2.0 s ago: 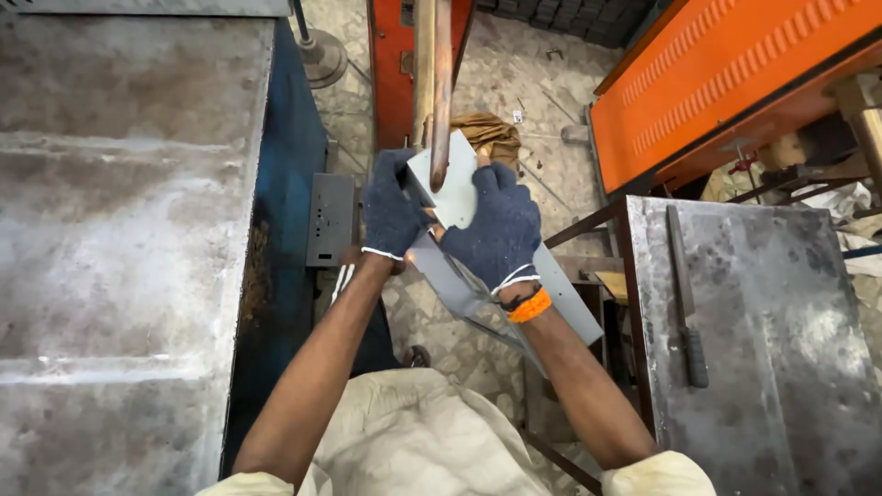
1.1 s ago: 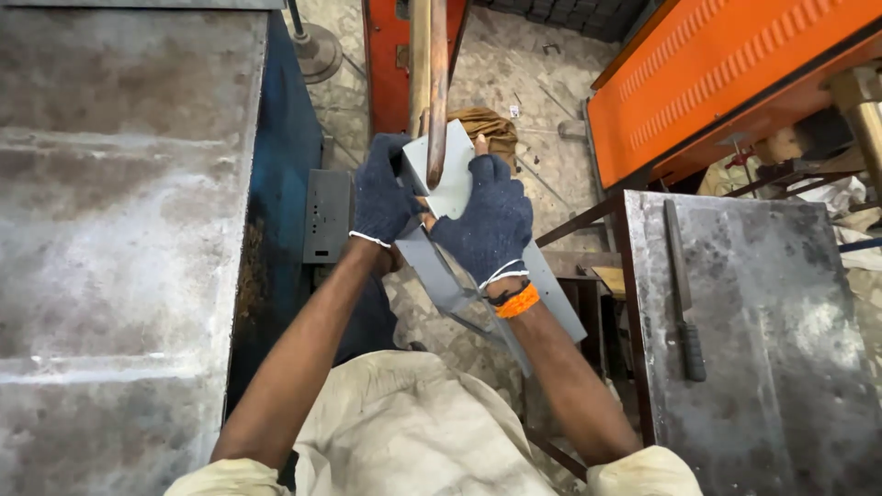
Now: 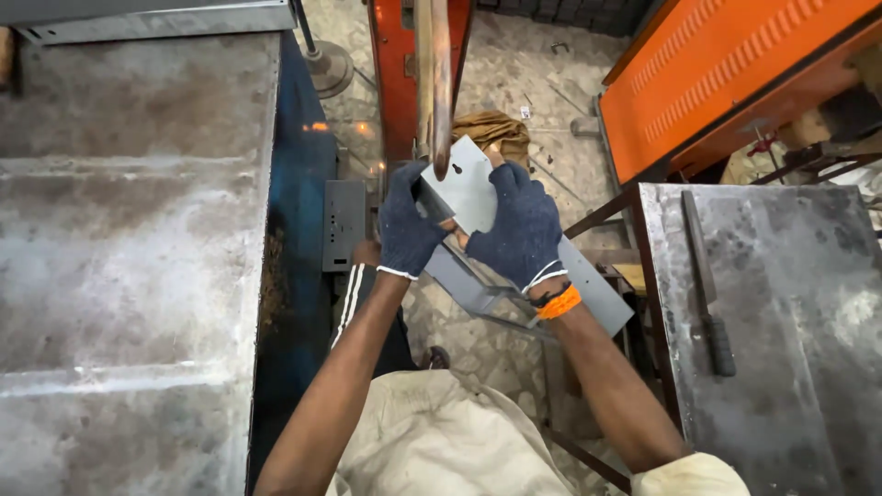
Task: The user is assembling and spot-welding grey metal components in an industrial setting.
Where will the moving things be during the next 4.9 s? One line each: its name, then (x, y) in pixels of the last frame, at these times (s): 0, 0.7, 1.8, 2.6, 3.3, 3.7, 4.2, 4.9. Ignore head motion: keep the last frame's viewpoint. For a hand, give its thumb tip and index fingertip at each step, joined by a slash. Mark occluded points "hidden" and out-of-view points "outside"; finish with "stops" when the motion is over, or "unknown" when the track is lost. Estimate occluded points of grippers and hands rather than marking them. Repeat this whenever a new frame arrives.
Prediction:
grey sheet-metal frame: (507, 255) (530, 239) (513, 261) (508, 261) (497, 270) (475, 269) (512, 306) (541, 325)
small flat metal strip: (436, 207) (448, 222) (445, 215) (443, 212) hidden hidden hidden (451, 217)
left hand: (461, 212)/(424, 167) (472, 229)/(428, 192) (464, 224)/(437, 171) (460, 225)/(439, 170) (464, 221)/(447, 167) (462, 219)/(450, 158) (441, 228)/(451, 200) (448, 238)/(448, 248)
right hand: (459, 233)/(492, 148) (488, 241)/(489, 151) (470, 241)/(505, 160) (467, 240)/(504, 164) (467, 242)/(530, 167) (463, 242)/(513, 204) (474, 280)/(544, 200) (579, 397)/(724, 290)

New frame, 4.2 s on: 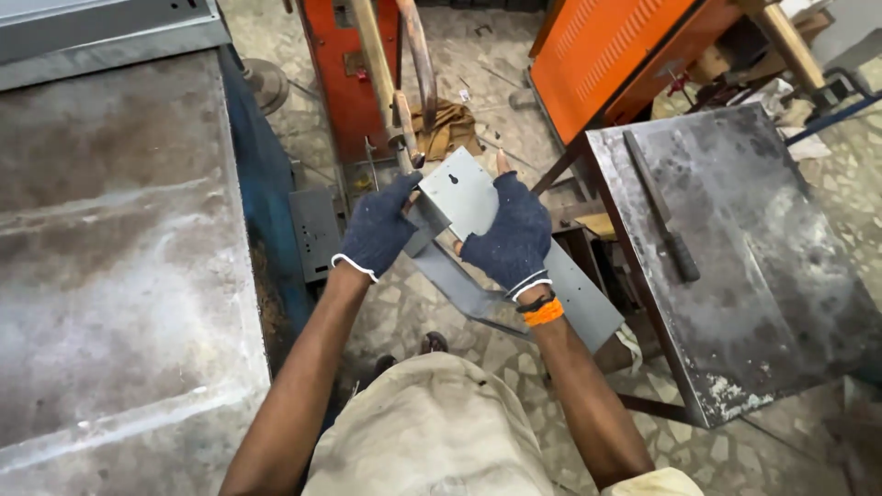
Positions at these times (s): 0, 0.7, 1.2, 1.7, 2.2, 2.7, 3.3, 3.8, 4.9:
grey sheet-metal frame: (496, 255) (524, 266) (490, 261) (493, 255) (470, 269) (524, 269) (543, 258) (509, 288) (389, 274)
small flat metal strip: hidden (420, 195) (536, 199) (519, 197) (571, 222) (512, 141) (540, 137) (543, 201) (324, 182)
left hand: (416, 202)/(419, 174) (422, 214)/(423, 225) (521, 232)/(524, 220) (512, 227)/(517, 202) (543, 260)/(557, 227) (499, 173)/(501, 159) (530, 150)/(522, 158) (538, 213)/(533, 233) (324, 200)/(339, 216)
right hand: (458, 240)/(504, 152) (572, 305)/(664, 186) (589, 273)/(620, 219) (565, 281)/(581, 269) (514, 277)/(514, 261) (549, 266)/(564, 284) (610, 252)/(597, 259) (605, 250)/(572, 239) (418, 237)/(423, 161)

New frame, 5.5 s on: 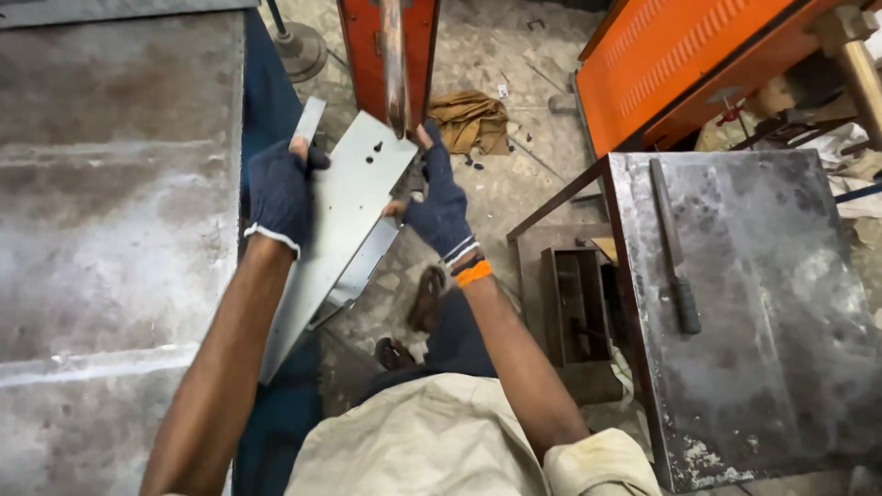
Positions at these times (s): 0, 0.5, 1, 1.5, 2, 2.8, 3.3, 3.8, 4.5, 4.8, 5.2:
grey sheet-metal frame: (338, 241) (342, 217) (339, 229) (335, 232) (350, 216) (355, 221) (354, 223) (356, 225) (355, 228) stops
small flat metal strip: (309, 121) (324, 93) (332, 122) (360, 197) (449, 152) (424, 129) (427, 131) (421, 124) (423, 131) (426, 141) (424, 139)
left hand: (298, 136)/(320, 165) (314, 108)/(332, 134) (319, 138)/(338, 144) (346, 200)/(351, 188) (369, 145)/(349, 117) (372, 153)/(355, 136) stops
right hand: (375, 212)/(423, 125) (392, 179)/(416, 107) (390, 194)/(417, 122) (377, 216)/(394, 194) (457, 164)/(455, 152) (426, 138)/(421, 125) (420, 122)/(414, 121) (425, 127)/(413, 118) (425, 137)/(415, 126) (422, 144)/(417, 133) (424, 143)/(417, 135)

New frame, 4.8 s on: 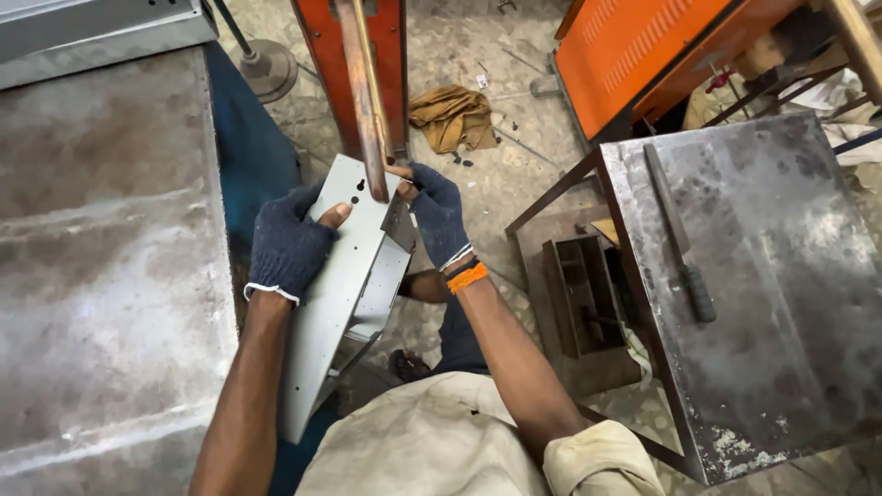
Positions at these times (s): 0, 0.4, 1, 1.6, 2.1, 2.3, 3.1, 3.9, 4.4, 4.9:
grey sheet-metal frame: (340, 287) (342, 290) (342, 296) (339, 292) (337, 294) (339, 301) (337, 287) (315, 278) (278, 272) (290, 278)
small flat metal strip: (402, 178) (400, 175) (399, 180) (423, 172) (427, 171) (425, 170) hidden hidden hidden (416, 185)
left hand: (346, 206)/(330, 190) (348, 208)/(330, 187) (349, 213)/(327, 193) (349, 211)/(331, 192) (349, 217)/(330, 194) (353, 219)/(335, 201) (345, 205)/(336, 196) (339, 183)/(329, 176) (331, 175)/(312, 185) (332, 181)/(310, 201)
right hand: (398, 183)/(391, 171) (400, 180)/(392, 171) (398, 193)/(388, 175) (373, 215)/(393, 173) (377, 222)/(395, 172) (376, 233)/(395, 178) (391, 232)/(399, 176) (429, 214)/(427, 175) (411, 250)/(396, 197) (419, 241)/(411, 203)

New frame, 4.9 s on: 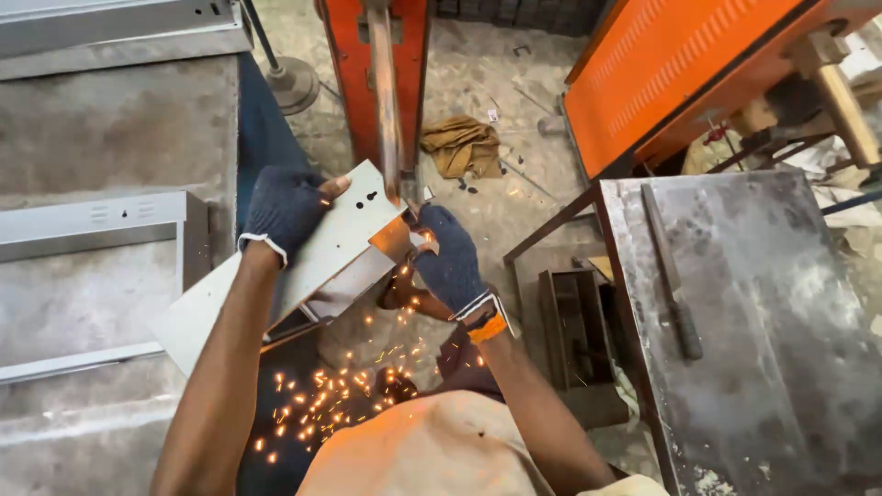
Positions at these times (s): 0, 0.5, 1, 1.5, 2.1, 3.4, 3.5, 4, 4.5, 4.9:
grey sheet-metal frame: (296, 269) (313, 297) (345, 313) (381, 412) (498, 452) (772, 339) (782, 324) (835, 287) (849, 286) (860, 282)
small flat metal strip: (426, 196) (427, 227) (426, 228) (534, 324) (608, 408) (644, 157) (650, 159) (683, 219) (738, 236) (737, 238)
left hand: (348, 182)/(324, 199) (342, 193)/(334, 223) (340, 224)/(336, 229) (477, 332)/(461, 313) (611, 429)/(584, 434) (655, 155)/(640, 178) (654, 166)/(648, 181) (695, 223)/(673, 228) (748, 247)/(726, 250) (748, 248)/(732, 251)
right hand: (422, 249)/(419, 212) (430, 236)/(425, 218) (431, 231)/(432, 224) (554, 332)/(557, 332) outside (780, 278)/(812, 305) (791, 259)/(825, 293) (842, 258)/outside (858, 270)/outside (878, 257)/outside

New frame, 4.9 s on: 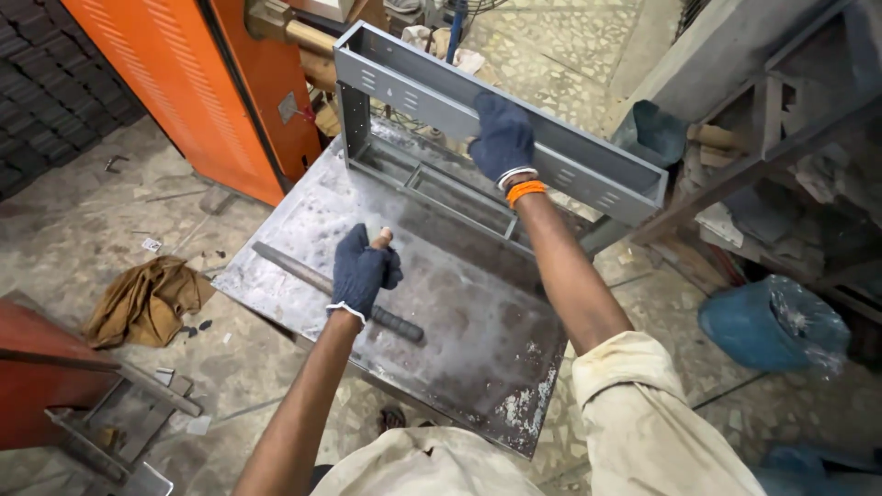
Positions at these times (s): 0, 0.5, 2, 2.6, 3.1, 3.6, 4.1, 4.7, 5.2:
grey sheet-metal frame: (482, 158) (470, 186) stops
small flat metal strip: (375, 231) hidden hidden hidden hidden hidden hidden hidden outside
left hand: (388, 231)/(385, 242) (258, 298)/(253, 286) outside outside (226, 447)/(241, 450) (213, 436)/(252, 441) outside outside outside
right hand: (469, 135)/(476, 102) (305, 267)/(296, 240) outside outside (242, 422)/(252, 427) (240, 404)/(251, 396) outside outside outside

